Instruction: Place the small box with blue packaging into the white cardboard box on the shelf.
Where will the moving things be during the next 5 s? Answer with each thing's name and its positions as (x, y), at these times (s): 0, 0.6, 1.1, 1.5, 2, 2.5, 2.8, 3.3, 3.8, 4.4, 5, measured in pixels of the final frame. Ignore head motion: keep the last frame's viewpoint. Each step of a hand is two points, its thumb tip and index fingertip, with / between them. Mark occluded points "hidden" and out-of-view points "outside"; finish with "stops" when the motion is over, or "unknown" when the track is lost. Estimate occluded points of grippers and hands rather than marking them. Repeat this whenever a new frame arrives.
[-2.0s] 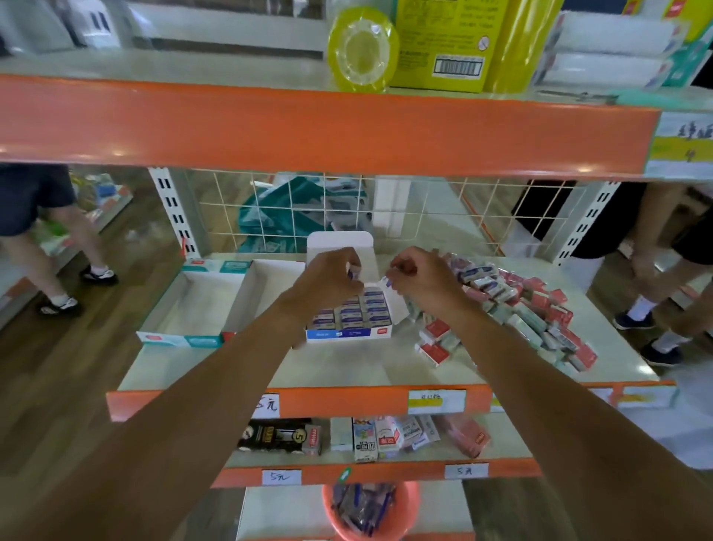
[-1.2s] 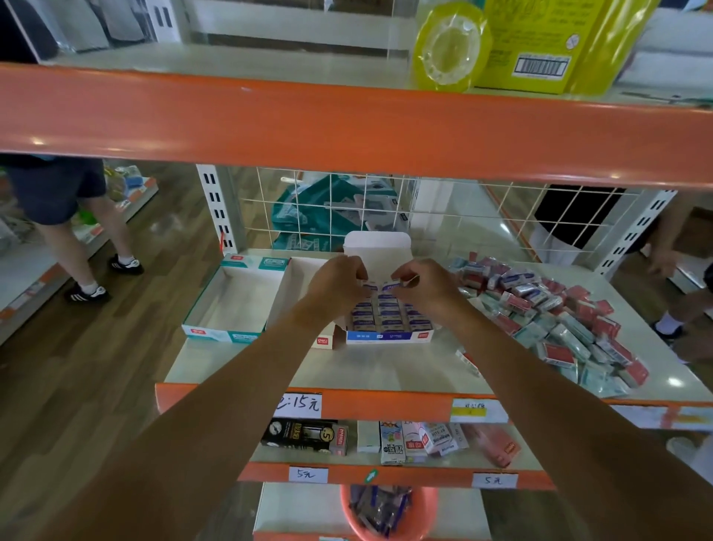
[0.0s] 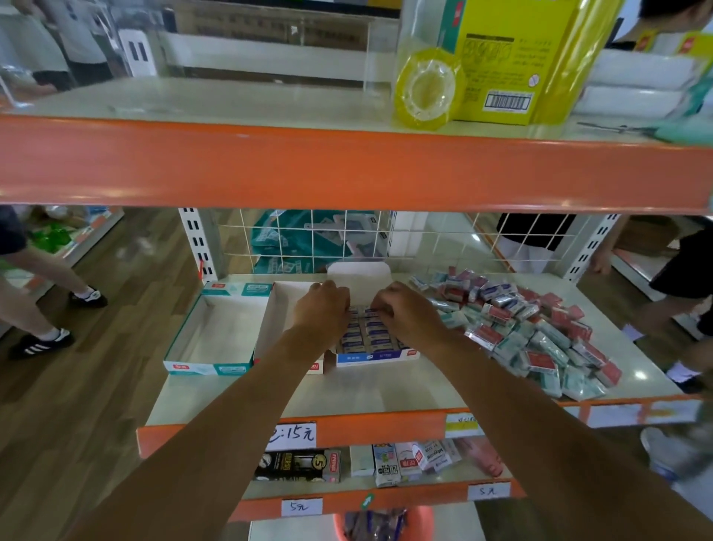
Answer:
small blue-and-white box: hidden hidden hidden hidden hidden hidden (485, 292) (431, 288) (389, 295) (368, 311) (352, 319)
small blue-and-white box: hidden hidden hidden hidden hidden (525, 306) (511, 299) (459, 296) (420, 301) (396, 313) (386, 316)
left hand: (354, 305)/(346, 298) (370, 289)/(367, 272) (446, 284)/(444, 270) (489, 288)/(487, 278) (501, 298)/(496, 297) (505, 303)/(495, 294) (488, 298)/(484, 281) (440, 296)/(435, 278) (395, 307)/(393, 289) (369, 312)/(366, 300) (360, 313)/(353, 305)
right hand: (377, 309)/(375, 308) (391, 296)/(391, 275) (480, 292)/(475, 273) (523, 303)/(522, 297) (534, 314)/(528, 301) (537, 307)/(531, 296) (521, 301)/(513, 290) (465, 303)/(458, 289) (420, 307)/(408, 293) (401, 317)/(404, 311) (377, 321)/(379, 316)

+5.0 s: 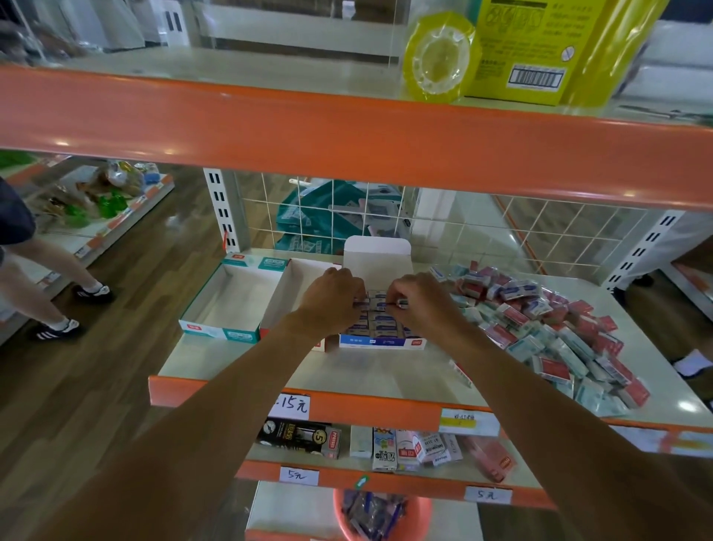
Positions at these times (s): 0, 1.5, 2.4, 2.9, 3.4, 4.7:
small blue-and-white box: hidden hidden hidden (511, 287) (454, 283) (364, 306)
small blue-and-white box: hidden hidden (533, 311) (536, 303) (484, 291) (395, 298)
left hand: (369, 297)/(364, 288) (475, 285)/(478, 274) (515, 295)/(516, 287) (514, 291)/(502, 284) (455, 288)/(455, 280) (367, 307)/(362, 294)
right hand: (386, 307)/(388, 302) (515, 301)/(513, 286) (539, 315)/(534, 298) (543, 307)/(538, 299) (482, 298)/(489, 293) (396, 306)/(397, 292)

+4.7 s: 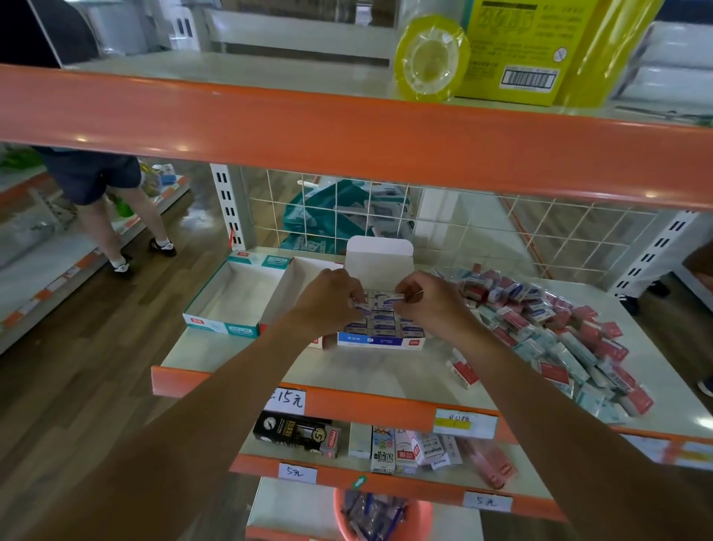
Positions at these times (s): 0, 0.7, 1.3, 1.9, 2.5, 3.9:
small blue-and-white box: (393, 298) (382, 310) (381, 310) hidden hidden hidden
left hand: (365, 306)/(362, 294) (361, 300)/(356, 295) (362, 299)/(357, 293) (431, 282)/(435, 273) (510, 291)/(513, 278) (461, 291)/(465, 272)
right hand: (394, 306)/(396, 292) (387, 313)/(389, 308) (384, 312)/(384, 308) (463, 304)/(454, 285) (556, 318)/(554, 299) (481, 288)/(482, 279)

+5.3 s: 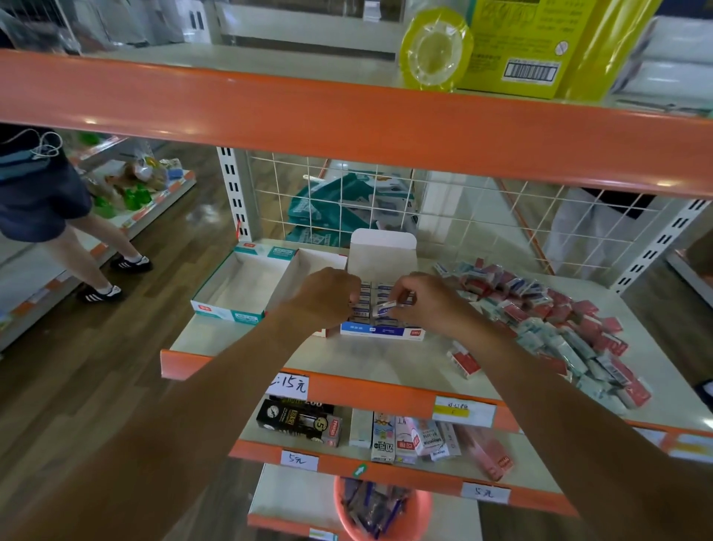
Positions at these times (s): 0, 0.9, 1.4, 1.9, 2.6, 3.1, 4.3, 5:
small blue-and-white box: hidden hidden hidden hidden hidden (469, 271) (376, 304) (363, 315)
small blue-and-white box: hidden hidden hidden hidden hidden hidden (399, 300) (385, 314)
left hand: (362, 302)/(359, 291) (367, 301)/(362, 292) (386, 276)/(383, 264) (472, 275)/(475, 267) (479, 283)/(487, 267) (476, 279)/(470, 267) (372, 311)/(371, 300) (363, 316)/(360, 303)
right hand: (391, 314)/(393, 301) (382, 311)/(388, 299) (415, 293)/(413, 280) (513, 301)/(513, 277) (507, 288)/(506, 272) (496, 288)/(491, 270) (403, 303)/(402, 291) (396, 318)/(395, 311)

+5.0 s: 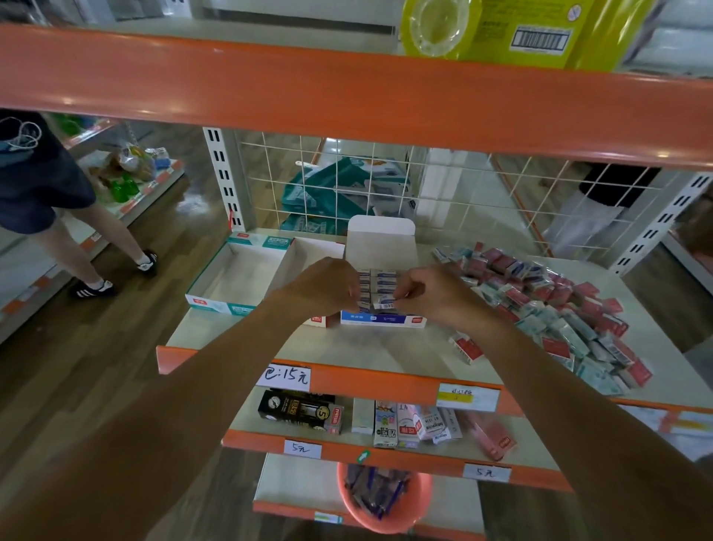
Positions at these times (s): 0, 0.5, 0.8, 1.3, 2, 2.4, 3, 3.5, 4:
left hand: (364, 305)/(360, 292) (362, 295)/(359, 290) (357, 296)/(357, 292) (360, 296)/(356, 285) (364, 295)/(360, 284) (369, 295)/(364, 283) (404, 265)/(405, 249) (452, 255)/(451, 248) (456, 268)/(444, 255)
right hand: (397, 306)/(396, 299) (396, 310)/(394, 304) (397, 310)/(394, 305) (398, 310)/(396, 304) (395, 309)/(389, 305) (392, 308)/(392, 302) (430, 284)/(428, 267) (498, 278)/(496, 262) (525, 274)/(530, 258)

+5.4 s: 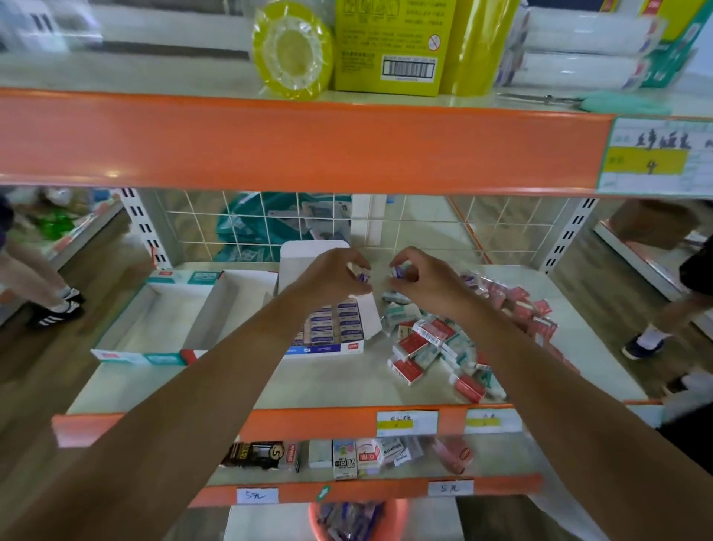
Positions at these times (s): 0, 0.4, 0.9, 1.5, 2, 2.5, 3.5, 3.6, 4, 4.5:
small blue-and-white box: (360, 272) (324, 298) (319, 296) (326, 299) hidden hidden hidden hidden hidden hidden
small blue-and-white box: (400, 270) (354, 291) (344, 295) (343, 301) (350, 301) stops
left hand: (372, 288)/(368, 270) (332, 291)/(330, 275) (314, 304)/(316, 289) (322, 298)/(320, 289) (343, 306)/(348, 295) (350, 304)/(341, 293) (408, 292)/(413, 283) (418, 291)/(422, 285) (443, 284)/(447, 269) (451, 280)/(441, 273)
right hand: (388, 279)/(392, 268) (360, 290)/(359, 282) (352, 297)/(352, 286) (349, 299)/(352, 297) (369, 285)/(366, 288) (363, 288)/(360, 289) (459, 304)/(463, 291) (472, 309)/(476, 292) (493, 299)/(491, 280) (469, 296)/(462, 276)

